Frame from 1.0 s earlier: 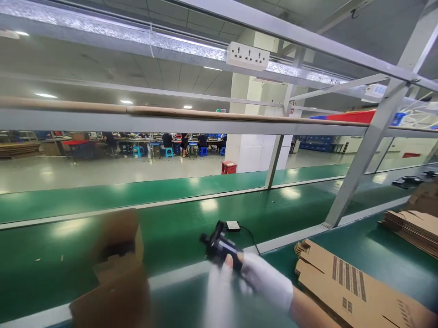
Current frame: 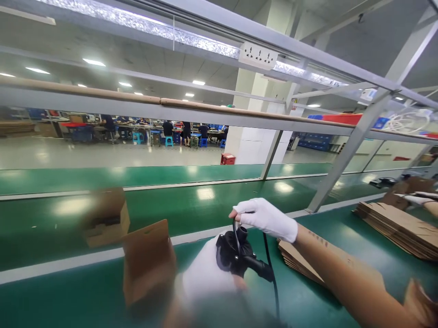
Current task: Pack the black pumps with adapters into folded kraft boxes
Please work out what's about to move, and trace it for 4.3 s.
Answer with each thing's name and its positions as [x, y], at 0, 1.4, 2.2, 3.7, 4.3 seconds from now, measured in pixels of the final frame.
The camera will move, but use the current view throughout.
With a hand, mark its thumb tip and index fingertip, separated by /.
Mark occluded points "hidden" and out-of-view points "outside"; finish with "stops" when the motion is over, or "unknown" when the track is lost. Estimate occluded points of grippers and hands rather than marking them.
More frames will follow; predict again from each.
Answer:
black pump with cable and adapter: [238, 252] [154, 282] [158, 283] hidden [156, 278]
kraft cardboard box: [149, 264] [159, 266] [158, 267] [163, 263] [166, 262]
left hand: [257, 286]/[250, 252] [135, 300]/[142, 302] [161, 311]/[163, 282] [171, 323]/[172, 289] [150, 306]/[154, 245]
right hand: [233, 218]/[230, 221] [150, 289]/[153, 289] [201, 260]/[200, 253] [166, 282]/[157, 275] [167, 281]/[158, 269]

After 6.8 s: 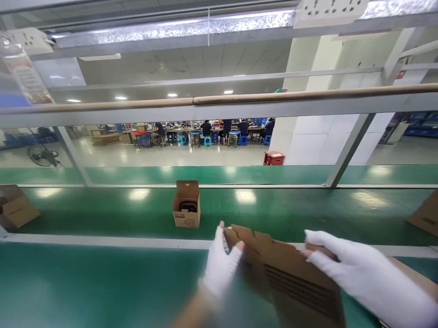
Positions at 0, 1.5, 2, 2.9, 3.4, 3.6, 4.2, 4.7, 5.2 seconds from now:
kraft cardboard box: [287, 278] [258, 268] [254, 296] [253, 300] [219, 257] [230, 282] [223, 287] [213, 280] [211, 266]
left hand: [239, 241]/[221, 223] outside/[253, 275] outside/[240, 283] [231, 318]/[236, 262] [193, 222]/[197, 217] [222, 273]/[223, 236] [219, 258]/[227, 260] [210, 250]/[215, 254] [205, 243]/[213, 247]

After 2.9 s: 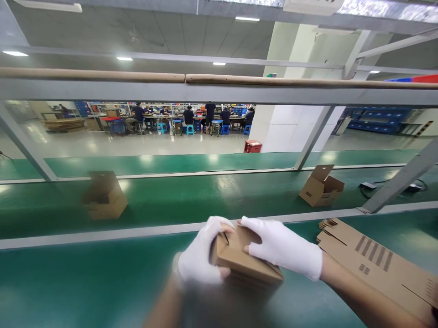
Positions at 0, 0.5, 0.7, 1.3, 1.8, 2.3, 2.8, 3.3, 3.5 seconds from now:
kraft cardboard box: [245, 260] [220, 231] [234, 247] [232, 251] [223, 248] [219, 238] [214, 235] [210, 233] [205, 233]
left hand: [230, 275]/[230, 233] [187, 204]/[189, 200] [219, 243]/[217, 213] [216, 232]/[222, 233] [207, 226]/[211, 229] [202, 221]/[208, 224] [198, 221]/[206, 217] [195, 219]/[202, 218] [190, 213]/[193, 208]
right hand: [248, 245]/[241, 229] [245, 262]/[231, 258] [248, 234]/[235, 227] [225, 227]/[223, 230] [217, 200]/[213, 200] [209, 217]/[214, 222] [209, 219]/[210, 221] [206, 202]/[206, 205] [217, 187]/[214, 185]

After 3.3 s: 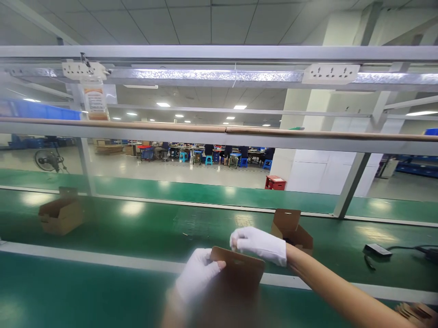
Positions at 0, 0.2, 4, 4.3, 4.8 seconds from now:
kraft cardboard box: [234, 285] [227, 285] [207, 283] stops
left hand: [228, 261]/[233, 261] [220, 253]/[222, 248] unknown
right hand: [236, 243]/[235, 246] [245, 226]/[240, 223] unknown

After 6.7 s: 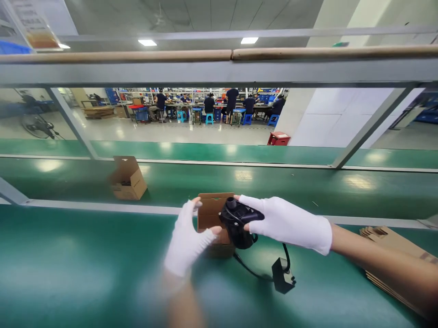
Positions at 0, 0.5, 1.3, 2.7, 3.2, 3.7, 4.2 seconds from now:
kraft cardboard box: [214, 224] [225, 226] [226, 225] [221, 234] [222, 237] stops
black pump with cable and adapter: [238, 221] [225, 232] [225, 237] [235, 244] [214, 244] [218, 247] [218, 250]
left hand: [223, 228]/[206, 201] [203, 225]/[209, 224] [217, 217]/[213, 205] [229, 240]/[231, 242] [243, 308]/[236, 269] [213, 276]/[204, 228] [215, 270]/[208, 231]
right hand: [247, 223]/[233, 198] [215, 231]/[219, 226] [260, 223]/[257, 224] [231, 235]/[228, 224] [229, 247]/[226, 243] [244, 261]/[229, 250] [231, 254]/[220, 245]

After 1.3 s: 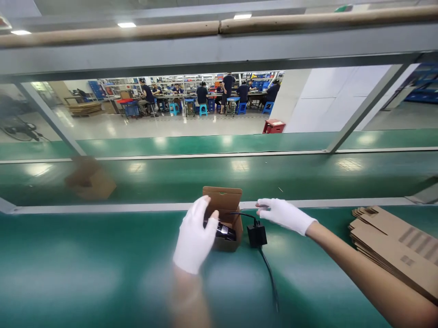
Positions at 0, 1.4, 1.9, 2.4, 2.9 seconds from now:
kraft cardboard box: [222, 219] [218, 228] [219, 231] stops
black pump with cable and adapter: [222, 231] [232, 237] [211, 238] [215, 241] [216, 243]
left hand: [213, 212]/[209, 199] [227, 232]/[229, 234] [243, 297]/[235, 260] [213, 269]/[201, 223] [214, 262]/[206, 225]
right hand: [256, 213]/[254, 214] [228, 228]/[225, 217] [227, 239]/[224, 236] [242, 252]/[227, 242] [229, 246]/[218, 238]

